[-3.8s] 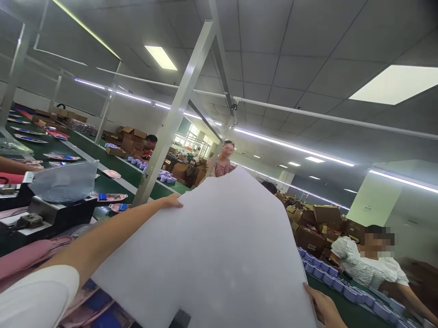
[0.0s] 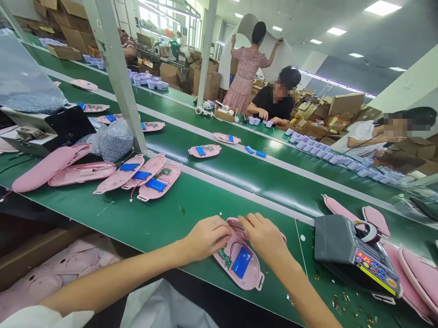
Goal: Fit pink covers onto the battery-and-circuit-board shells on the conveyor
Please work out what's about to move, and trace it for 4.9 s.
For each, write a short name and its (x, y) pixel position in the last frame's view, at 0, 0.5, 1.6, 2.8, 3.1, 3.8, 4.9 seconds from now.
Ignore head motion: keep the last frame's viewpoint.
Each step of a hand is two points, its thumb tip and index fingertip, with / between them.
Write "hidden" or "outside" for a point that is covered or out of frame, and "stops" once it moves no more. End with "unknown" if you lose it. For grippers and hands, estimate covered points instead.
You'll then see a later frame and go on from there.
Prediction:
pink shell with battery and circuit board: (238, 261) (237, 261) (232, 253) (232, 253) (232, 253) (232, 253) hidden
pink oval cover: (248, 232) (234, 225) (233, 229) (237, 225) (233, 225) (233, 228) hidden
left hand: (227, 235)/(232, 238) (226, 221)/(231, 223) (230, 224)/(225, 224) (228, 221)/(233, 219) (224, 223)/(232, 220) (227, 223)/(229, 224) unknown
right hand: (249, 224)/(241, 221) (245, 218)/(237, 215) (245, 226)/(246, 220) (247, 217)/(245, 221) (236, 216)/(234, 221) (235, 218)/(235, 221) unknown

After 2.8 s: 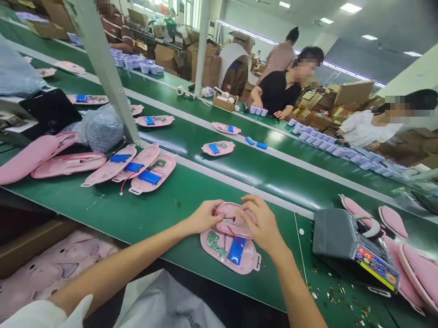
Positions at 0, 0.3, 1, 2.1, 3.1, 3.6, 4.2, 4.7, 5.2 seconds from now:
pink oval cover: (234, 220) (230, 219) (230, 222) hidden (295, 185) stops
pink shell with battery and circuit board: (218, 148) (218, 148) (218, 148) hidden (231, 251) (237, 256) (226, 243) (220, 242) (224, 241)
pink oval cover: hidden hidden hidden hidden hidden hidden (261, 289) (264, 258) (274, 239)
right hand: (245, 211)/(243, 215) (233, 209)/(232, 215) (232, 212)/(233, 215) unknown

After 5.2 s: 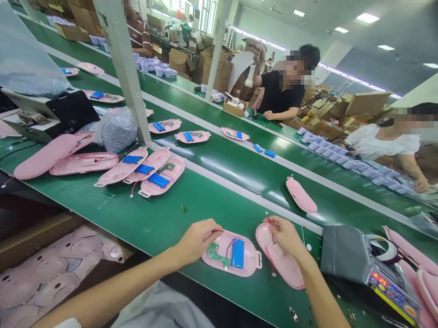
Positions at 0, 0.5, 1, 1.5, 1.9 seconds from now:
pink oval cover: (281, 255) (285, 231) (232, 233) stops
left hand: (219, 231)/(223, 235) (219, 227)/(221, 229) (225, 229)/(230, 231) (223, 226)/(226, 229) (224, 229)/(219, 218)
right hand: (265, 230)/(261, 226) (291, 233)/(281, 227) (243, 229)/(232, 228) (244, 225)/(235, 224) (237, 224)/(229, 221)

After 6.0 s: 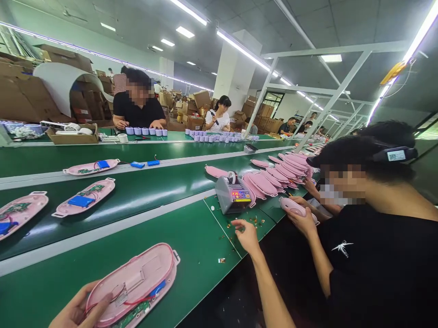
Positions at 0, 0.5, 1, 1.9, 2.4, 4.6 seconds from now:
pink shell with battery and circuit board: hidden hidden (135, 307) (126, 324) (126, 324) hidden
pink oval cover: hidden hidden (137, 284) (155, 272) (157, 272) hidden
right hand: (230, 230)/(233, 226) (245, 212)/(242, 215) (238, 212)/(240, 218) (110, 290)/(116, 294) (109, 290)/(121, 287) unknown

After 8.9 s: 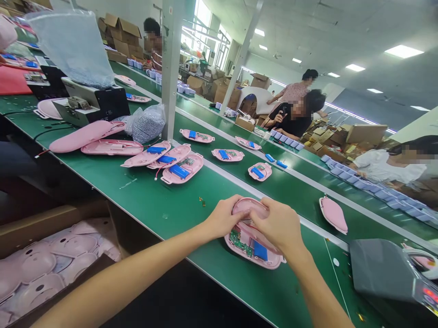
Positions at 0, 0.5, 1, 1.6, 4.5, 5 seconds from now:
pink oval cover: (253, 219) (253, 217) (253, 218) (253, 218) hidden (397, 228)
right hand: (255, 212)/(265, 219) (318, 241)/(315, 237) outside/(429, 323) (258, 206)/(256, 212) (289, 137)/(283, 146) unknown

